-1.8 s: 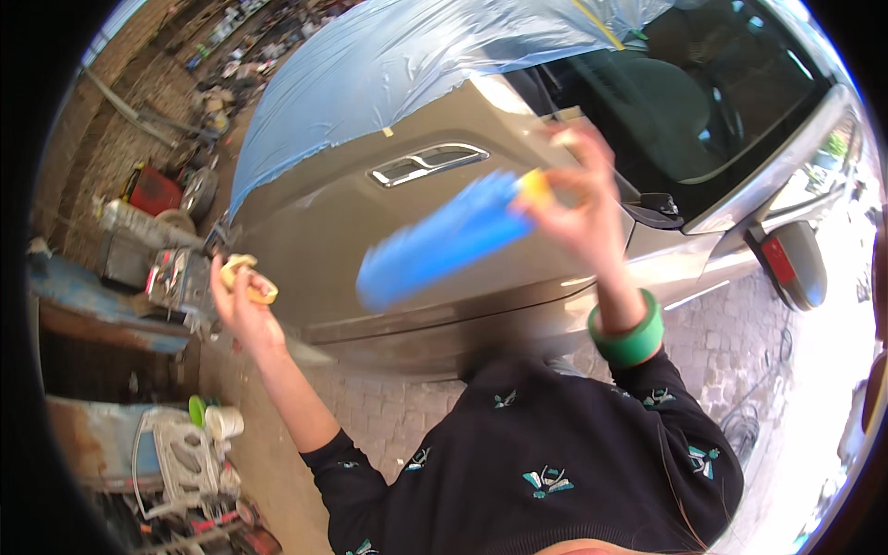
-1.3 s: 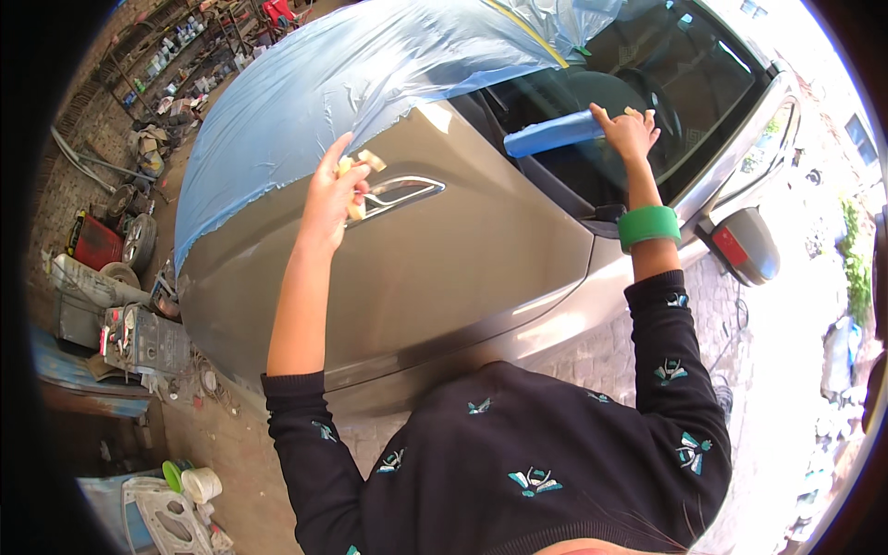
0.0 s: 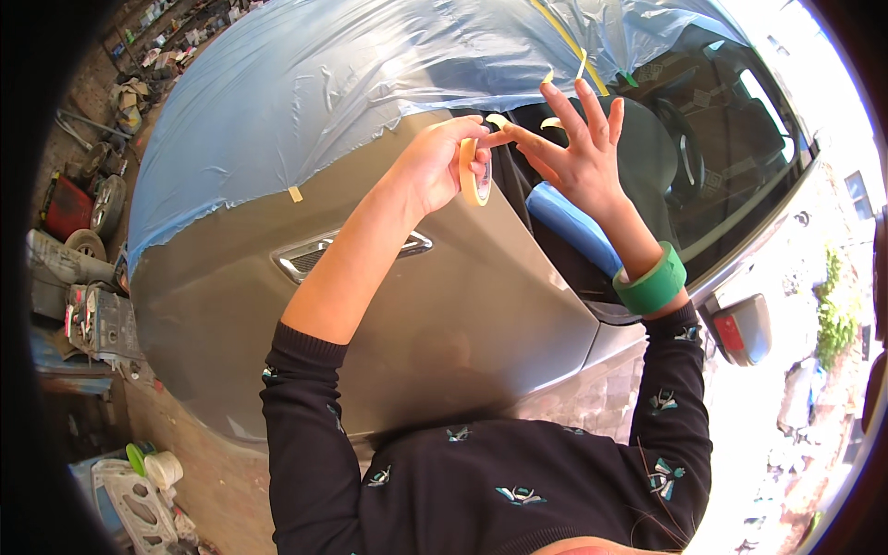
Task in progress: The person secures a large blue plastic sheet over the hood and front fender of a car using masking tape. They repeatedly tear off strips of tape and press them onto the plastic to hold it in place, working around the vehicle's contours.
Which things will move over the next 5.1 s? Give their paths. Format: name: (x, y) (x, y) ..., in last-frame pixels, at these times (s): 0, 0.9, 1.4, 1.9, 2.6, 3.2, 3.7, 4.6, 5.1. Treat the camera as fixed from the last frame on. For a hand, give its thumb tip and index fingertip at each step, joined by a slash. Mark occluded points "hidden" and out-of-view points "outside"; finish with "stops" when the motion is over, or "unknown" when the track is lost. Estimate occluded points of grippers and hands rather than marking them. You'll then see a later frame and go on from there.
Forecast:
yellow masking tape roll: (475, 172) (489, 78) (495, 99) (501, 100) (505, 100) (505, 101) (501, 98) (369, 170) (233, 301)
masking tape strip: (497, 121) (532, 115) (545, 114) (545, 124) stops
masking tape strip: hidden (546, 82) (542, 80) (537, 80) (538, 91) (556, 69) (568, 73) (593, 74) (322, 259)
masking tape strip: (548, 76) (563, 64) (569, 59) (555, 61) (554, 69) (579, 63) (591, 67) (502, 138) (352, 287)
masking tape strip: (581, 67) (591, 52) (580, 57) (566, 58) (566, 66) (590, 63) (603, 69) (512, 150) (362, 307)
masking tape strip: (552, 123) hidden hidden hidden hidden hidden hidden (681, 90) (577, 225)
left hand: (483, 125)/(482, 131) (509, 109)/(510, 108) (520, 115)/(530, 108) (524, 125)/(543, 120) (524, 128)/(548, 128) (528, 129)/(543, 126) (521, 126)/(536, 118) (414, 195)/(447, 185) (316, 303)/(298, 261)
right hand: (528, 138)/(510, 127) (554, 95)/(554, 82) (552, 120)/(550, 81) (549, 125)/(543, 79) (555, 137)/(546, 90) (554, 122)/(567, 71) (558, 129)/(576, 76) (609, 134)/(619, 86) (414, 320)/(368, 254)

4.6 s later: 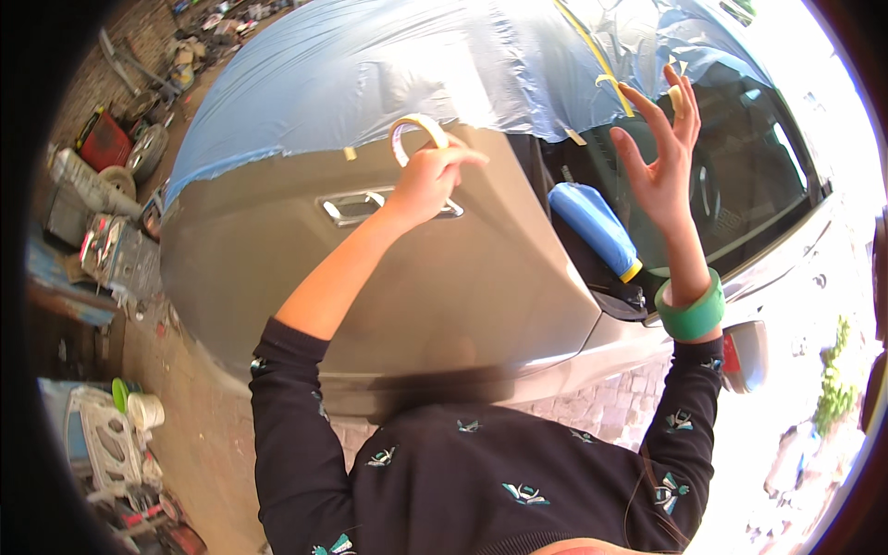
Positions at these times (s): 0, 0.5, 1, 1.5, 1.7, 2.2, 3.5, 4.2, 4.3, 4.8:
yellow masking tape roll: (418, 142) (282, 213) (257, 194) (374, 66) (412, 45) hidden (429, 107) (427, 112) stops
large blue plastic sheet: (423, 80) (423, 80) (423, 80) (423, 80) (423, 80) (447, 59) (381, 79) (367, 83) (369, 82) (429, 75)
masking tape strip: (605, 80) (425, 148) (435, 203) (630, 177) (637, 189) (633, 203) (483, 132) (468, 137) stops
masking tape strip: (530, 123) (400, 192) (341, 290) (577, 199) (598, 203) (593, 210) (464, 142) (444, 143) (448, 143) (455, 149)
masking tape strip: (537, 133) (403, 211) (338, 319) (562, 221) (584, 219) (583, 224) (464, 154) (444, 154) (448, 153) (454, 161)
masking tape strip: (674, 96) (574, 166) (384, 310) (622, 226) (635, 225) (628, 226) hidden hidden hidden hidden
left hand: (452, 169)/(480, 165) (358, 222)/(352, 185) (291, 205)/(308, 192) (398, 80)/(415, 75) (427, 61)/(447, 54) (471, 51)/(495, 28) (453, 135)/(460, 126) (443, 143)/(458, 131) stops
right hand: (616, 129)/(625, 91) (446, 212)/(417, 171) (380, 334)/(404, 238) (626, 235)/(632, 189) (636, 235)/(643, 194) (623, 234)/(636, 205) (491, 133)/(478, 131) (473, 129)/(458, 134) (476, 130)/(461, 136) (492, 138)/(475, 136)

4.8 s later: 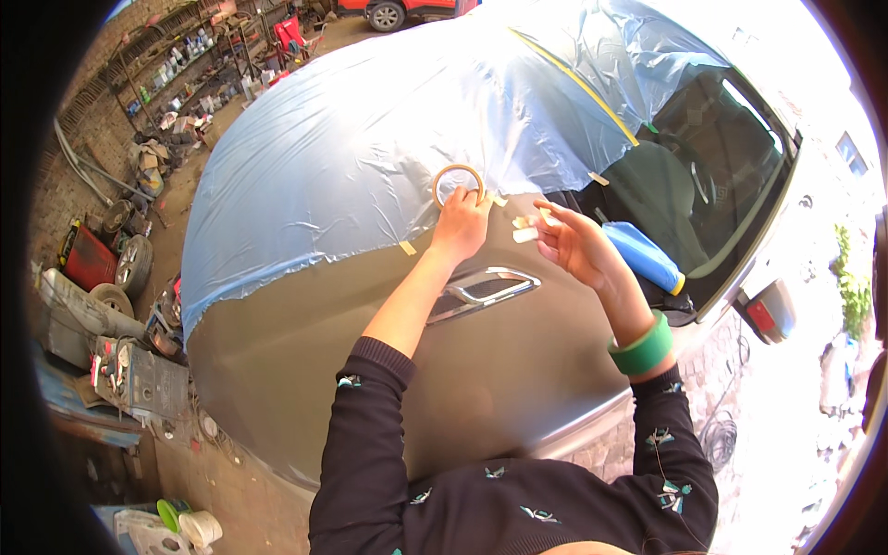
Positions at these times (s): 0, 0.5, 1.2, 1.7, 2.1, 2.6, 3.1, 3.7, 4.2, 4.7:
yellow masking tape roll: (458, 187) (459, 186) (226, 352) (200, 363) (210, 290) (216, 296) (230, 297) (233, 303) stops
large blue plastic sheet: (423, 139) (423, 139) (423, 139) (423, 139) (310, 190) (260, 230) (248, 239) stops
masking tape strip: (497, 198) (375, 253) stops
masking tape strip: (522, 222) (586, 249) (350, 342) (220, 395) (230, 368) (231, 324) (251, 311) (249, 311) (252, 315) (241, 314)
masking tape strip: (524, 234) (582, 264) (340, 374) (226, 426) (227, 397) (228, 360) (242, 344) (240, 352) (240, 353) (229, 338)
masking tape strip: hidden hidden (394, 369) (237, 418) (247, 386) (242, 343) (260, 324) (262, 325) (265, 329) (258, 348)
left hand: (483, 213)/(492, 197) (473, 218)/(491, 201) (250, 369)/(252, 348) (221, 366)/(215, 351) (229, 297)/(229, 298) (231, 315)/(226, 320) (242, 325)/(244, 309) (250, 332)/(247, 309) (253, 335)/(250, 312) (243, 335)/(244, 317)
right hand: (557, 206)/(536, 205) (652, 254)/(612, 235) (468, 364)/(376, 342) (251, 428)/(228, 401) (266, 392)/(243, 370) (254, 343)/(245, 333) (255, 325)/(274, 312) (256, 324)/(279, 311) (256, 327)/(280, 318) (253, 352)/(269, 333)

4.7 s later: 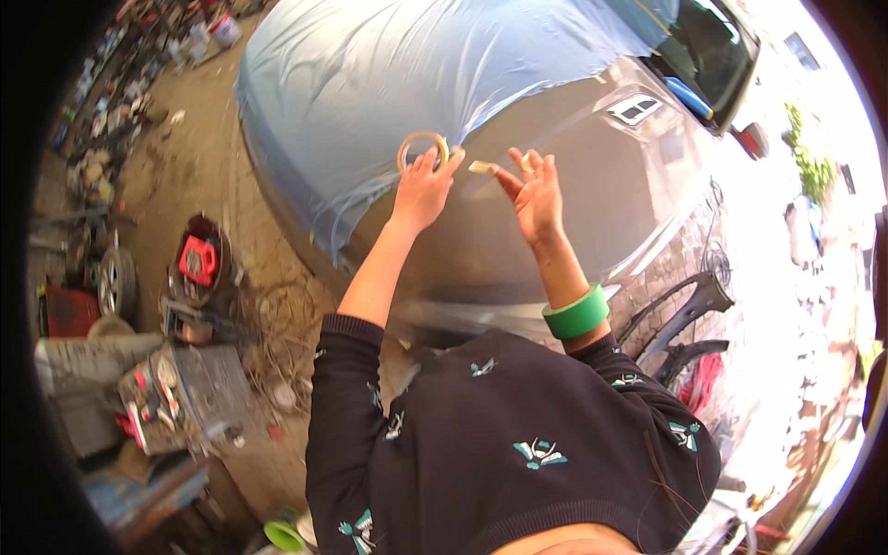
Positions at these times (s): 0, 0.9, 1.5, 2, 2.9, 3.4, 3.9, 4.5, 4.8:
yellow masking tape roll: (422, 154) (340, 222) (350, 223) (362, 220) (367, 230) (369, 272) (295, 305) (198, 260) (171, 207)
large blue plastic sheet: (416, 76) (416, 76) (436, 82) (440, 77) (449, 67) stops
masking tape strip: (480, 166) (375, 201) (384, 209) (393, 214) (392, 215) (386, 214) hidden hidden hidden
masking tape strip: (527, 162) (411, 196) (418, 205) (424, 208) (448, 231) (425, 244) (308, 303) (216, 260) (180, 202)
left hand: (447, 182)/(457, 155) (375, 223)/(364, 202) (378, 226)/(375, 203) (395, 227)/(394, 204) (395, 240)/(399, 213) (367, 268)/(364, 249) (321, 299)/(314, 297) (212, 262)/(212, 263) (179, 204)/(181, 203)
right hand: (547, 157)/(523, 150) (428, 187)/(407, 178) (428, 202)/(414, 186) (432, 206)/(420, 192) (439, 232)/(449, 212) (474, 244)/(426, 204) (309, 319)/(309, 266) (215, 240)/(226, 217) (181, 199)/(186, 196)

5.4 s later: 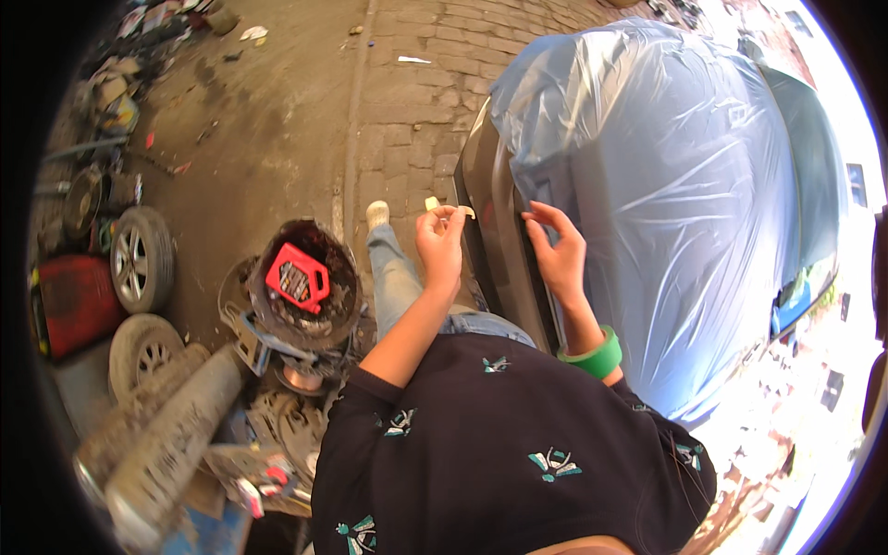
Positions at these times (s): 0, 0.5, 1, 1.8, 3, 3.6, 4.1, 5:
yellow masking tape roll: (433, 208) (477, 143) (472, 137) (453, 147) (470, 168) (468, 177) (442, 147) outside
large blue plastic sheet: (673, 201) (673, 201) (665, 189) (641, 234) stops
masking tape strip: (468, 211) (479, 118) (476, 110) (460, 107) (490, 135) (491, 145) (486, 115) hidden
left hand: (461, 211)/(457, 216) (496, 137)/(482, 139) (491, 134)/(476, 134) (471, 143)/(459, 144) (490, 156)/(490, 162) (498, 161)/(488, 174) (449, 151)/(435, 138) (441, 6)/outside
right hand: (533, 226)/(536, 209) (550, 152)/(555, 141) (539, 115)/(544, 100) (479, 160)/(495, 146) (481, 171)/(492, 157) (485, 169)/(493, 156) (470, 134)/(482, 121) outside

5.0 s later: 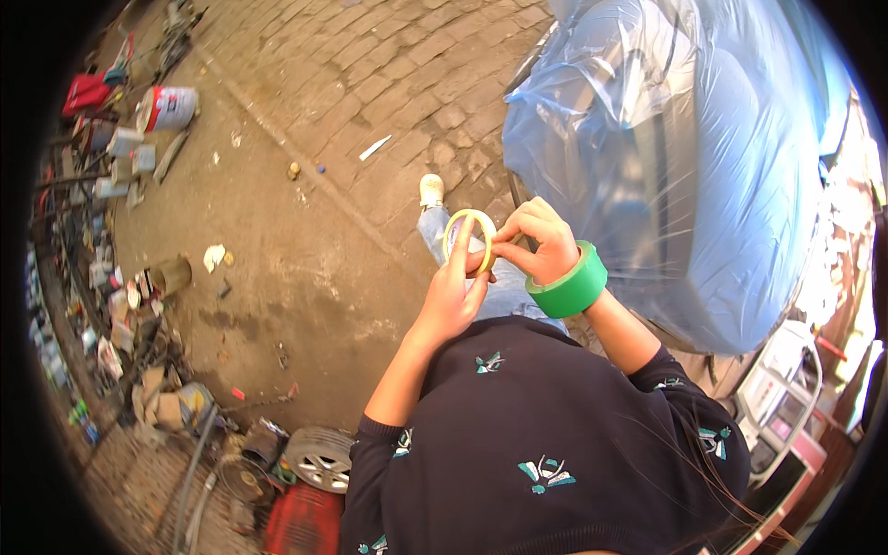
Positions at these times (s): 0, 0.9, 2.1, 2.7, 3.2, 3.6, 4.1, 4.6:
yellow masking tape roll: (469, 243) (412, 47) (512, 198) (511, 207) (514, 203) (502, 226) (442, 176) (511, 124)
large blue plastic sheet: (673, 166) (673, 166) (602, 185) (584, 176) (578, 176) (581, 182) (588, 177) (601, 149)
masking tape strip: hidden (415, 48) (496, 276) (494, 248) (493, 244) (494, 245) (525, 249) (522, 199)
left hand: (483, 276)/(467, 217) (413, 48)/(418, 49) (520, 163)/(523, 177) (517, 174)/(522, 187) (525, 182)/(523, 184) (517, 205)/(514, 206) (481, 176)/(474, 171) (520, 112)/(519, 112)
right hand: (499, 250)/(503, 239) (417, 43)/(427, 42) (478, 291)/(492, 287) (471, 259)/(492, 258) (470, 255)/(491, 254) (471, 253)/(494, 255) (509, 253)/(525, 263) (497, 198)/(523, 213)

